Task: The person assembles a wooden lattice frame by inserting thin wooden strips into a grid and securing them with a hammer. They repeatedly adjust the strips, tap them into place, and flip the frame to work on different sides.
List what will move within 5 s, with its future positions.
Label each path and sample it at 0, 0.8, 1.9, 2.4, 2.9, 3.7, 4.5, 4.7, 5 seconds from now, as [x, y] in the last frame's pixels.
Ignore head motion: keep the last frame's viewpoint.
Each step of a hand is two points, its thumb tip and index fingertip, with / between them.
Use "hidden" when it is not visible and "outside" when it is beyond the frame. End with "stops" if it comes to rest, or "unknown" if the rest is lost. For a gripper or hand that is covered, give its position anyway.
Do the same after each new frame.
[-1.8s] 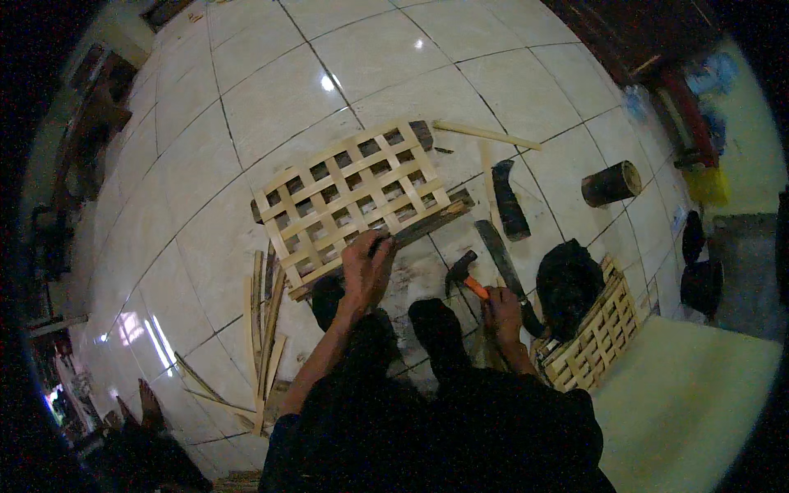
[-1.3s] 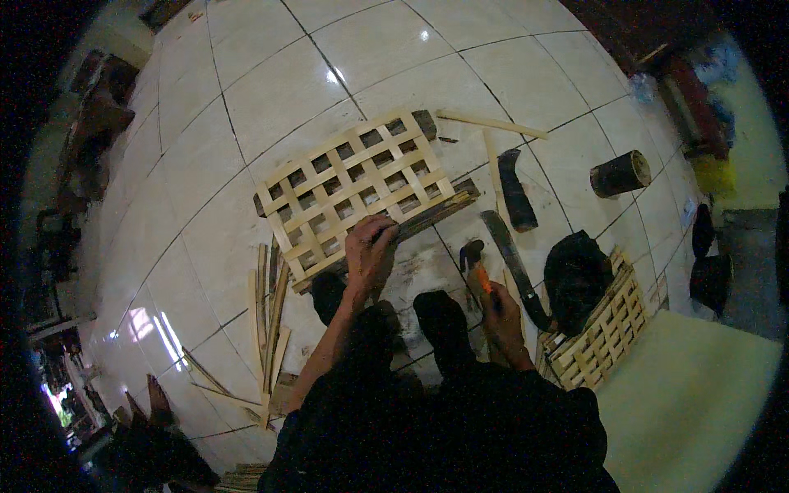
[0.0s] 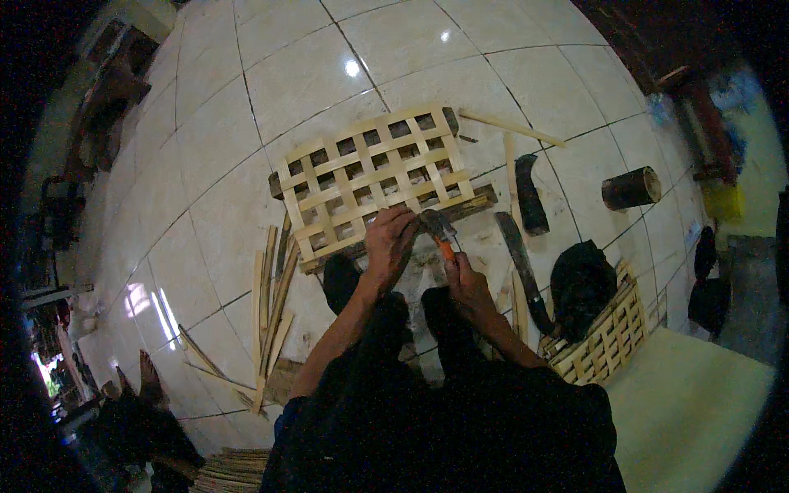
claw hammer with orange handle: [445, 246] [452, 245] [450, 237] [497, 265] [492, 261] [430, 264] [402, 226] [402, 231] [419, 232]
left hand: [415, 227]/[415, 216] [408, 232]/[405, 224] [408, 231]/[403, 224] [418, 270]/[417, 262] [417, 262]/[416, 253] [408, 279]/[407, 258] [385, 255]/[388, 253] [380, 255]/[379, 254] [362, 244]/[358, 239]
right hand: [451, 262]/[454, 261] [458, 262]/[464, 251] [456, 253]/[461, 250] [490, 290]/[494, 284] [491, 280]/[487, 286] [425, 284]/[430, 270] [394, 254]/[397, 259] [397, 257]/[401, 261] [413, 257]/[414, 258]

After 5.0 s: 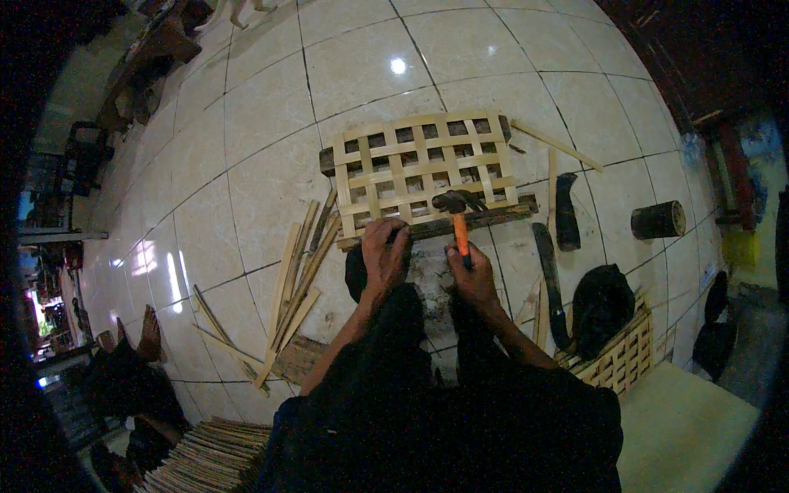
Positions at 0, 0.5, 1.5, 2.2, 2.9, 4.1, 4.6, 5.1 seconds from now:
claw hammer with orange handle: [460, 229] [460, 235] [441, 247] [451, 257] [450, 254] [507, 287] stops
long machete: [551, 280] [551, 280] [551, 280] [551, 280] [551, 280] [521, 270] [516, 266] [515, 261]
left hand: [404, 231]/[401, 227] [405, 232]/[401, 226] [405, 234]/[403, 223] [390, 238]/[388, 233] [385, 234]/[381, 220] [451, 229]/[441, 200] [460, 226]/[445, 200] [460, 226]/[447, 203]
right hand: [451, 252]/[450, 254] [454, 256]/[456, 251] [443, 265]/[449, 255] [453, 275]/[453, 264] [454, 265]/[463, 261] [521, 318]/[535, 315] [514, 311]/[532, 310] [515, 310]/[523, 305]

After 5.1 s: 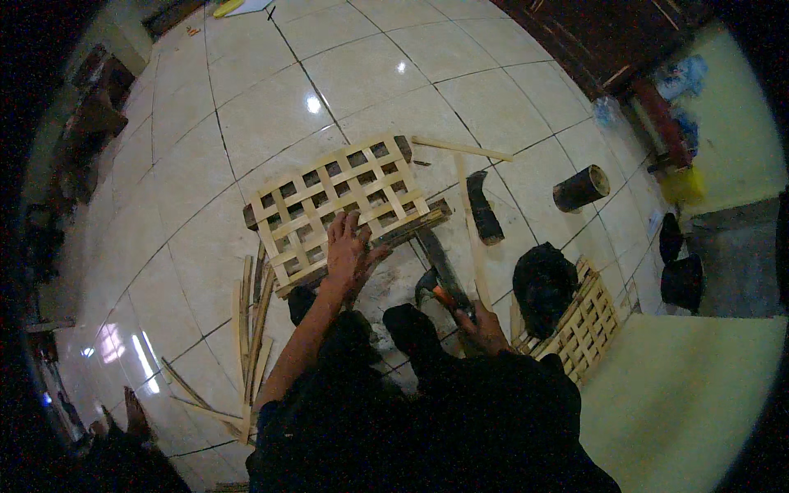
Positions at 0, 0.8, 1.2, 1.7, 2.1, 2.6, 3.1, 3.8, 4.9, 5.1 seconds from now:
woven bamboo lattice panel: [339, 210] [341, 206] [337, 209] [341, 205] [342, 206] [321, 170] [337, 207] [350, 225] [339, 222] [340, 220]
claw hammer with orange handle: [440, 293] [440, 293] [440, 293] [440, 293] [440, 293] [440, 293] [440, 293] [451, 293] [412, 158] [402, 158]
long machete: [444, 269] [436, 280] [423, 282] [414, 284] [414, 286] [426, 280] [496, 283] [483, 264] stops
left hand: [385, 249]/[369, 231] [353, 259]/[347, 230] [333, 277]/[329, 245] [337, 269]/[338, 244] [334, 277]/[335, 245] [304, 253]/[307, 218] [258, 181]/[269, 193] [299, 190]/[295, 174] [362, 203]/[340, 172] [363, 200]/[341, 170]
right hand: [458, 314]/[466, 307] [459, 324]/[473, 310] [454, 332]/[463, 308] [443, 327]/[448, 302] [447, 328]/[454, 311] [452, 322]/[461, 305] [503, 319]/[517, 302] [465, 321]/[468, 307] [418, 176]/[416, 187] [411, 174]/[416, 177]

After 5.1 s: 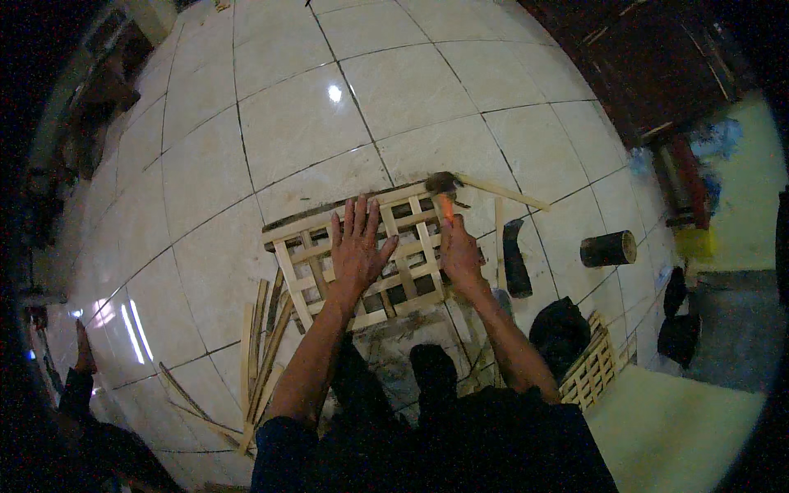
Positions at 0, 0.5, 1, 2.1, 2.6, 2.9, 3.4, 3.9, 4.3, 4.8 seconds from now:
claw hammer with orange handle: [446, 207] [455, 201] [419, 219] [354, 239] [337, 223] [330, 235] [318, 236] [291, 232] [284, 251] [334, 274]
left hand: [392, 238]/[372, 202] [392, 237]/[371, 201] [378, 245]/[354, 214] [294, 253]/[284, 253] [298, 256]/[305, 259] [298, 254]/[307, 258] [308, 249]/[314, 254] stops
right hand: [448, 218]/[450, 219] [446, 216]/[455, 213] [430, 227]/[420, 229] [378, 242]/[378, 247] [350, 233]/[359, 234] [350, 245]/[361, 239] [341, 243]/[350, 248] [305, 245]/[309, 238] [305, 251]/[319, 251] [354, 282]/[366, 275]

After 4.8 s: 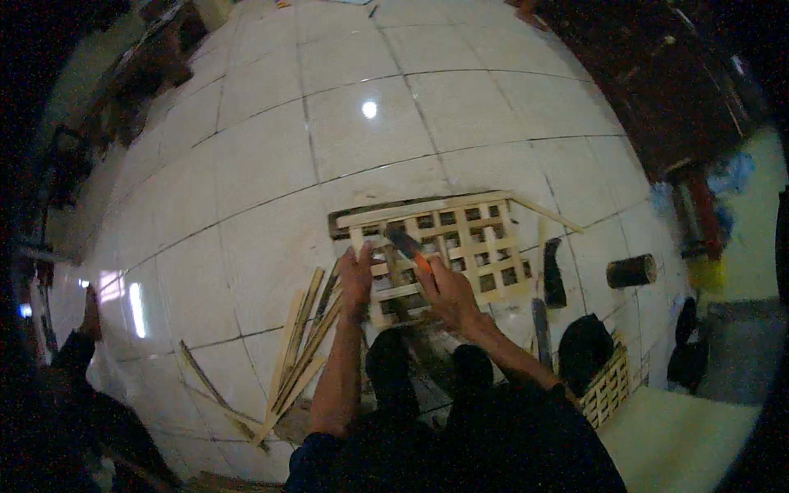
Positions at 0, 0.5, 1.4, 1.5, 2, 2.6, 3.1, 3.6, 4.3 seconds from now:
woven bamboo lattice panel: [434, 256] [442, 248] [428, 233] [429, 247] [423, 254] [444, 223] [439, 251] [454, 273] [450, 279]
claw hammer with orange handle: [419, 260] [525, 354] stops
left hand: [371, 245]/[371, 253] [357, 239]/[359, 244] [386, 319]/[377, 293] [357, 317]/[348, 298] [341, 278]/[347, 279] [404, 323]/[401, 316] [355, 181]/[354, 175] [420, 174]/[418, 184] [414, 187]/[409, 204]
right hand: [423, 275]/[433, 271] [521, 364]/[526, 359] [461, 289]/[437, 280] [447, 296]/[426, 288] [499, 260]/[506, 241] [482, 276]/[471, 270] [492, 272]/[479, 272] [505, 271]/[493, 269] [506, 208]/[501, 224]

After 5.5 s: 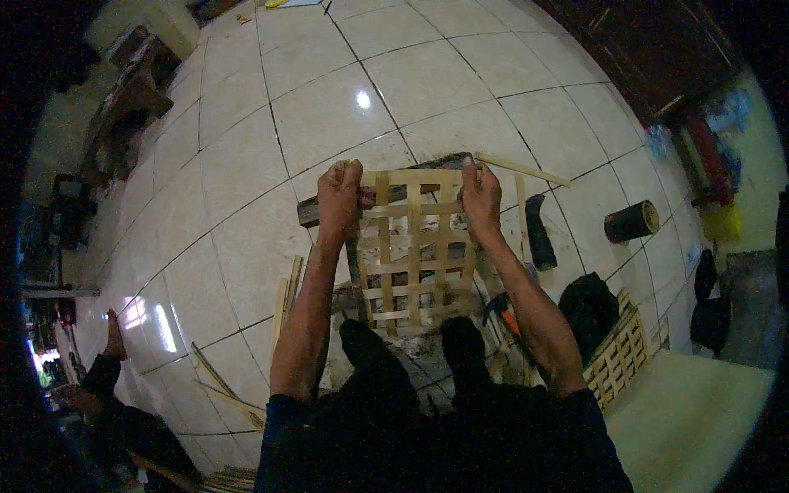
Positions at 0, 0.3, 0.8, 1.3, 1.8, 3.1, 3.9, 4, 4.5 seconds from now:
woven bamboo lattice panel: [412, 249] [412, 249] [435, 202] [404, 201] [400, 202] [383, 199] [330, 187] [311, 189] [312, 200]
dark wooden support beam: [413, 282] [413, 282] [413, 282] [413, 282] [413, 282] [413, 282] [413, 282] [413, 282] [420, 268]
left hand: [362, 162]/[359, 176] [356, 163]/[360, 177] [361, 216]/[366, 216] [348, 224]/[351, 223] [344, 226]/[347, 226] [344, 251]/[346, 257] [318, 256]/[323, 261] [311, 257]/[317, 263] [314, 270]/[322, 277]
right hand: [469, 162]/[466, 179] [467, 210]/[464, 211] [495, 188]/[485, 189] [436, 286]/[452, 249] [427, 292]/[435, 255] [503, 327]/[509, 316] [501, 328]/[511, 312] [501, 323]/[513, 304] [445, 272]/[444, 241]

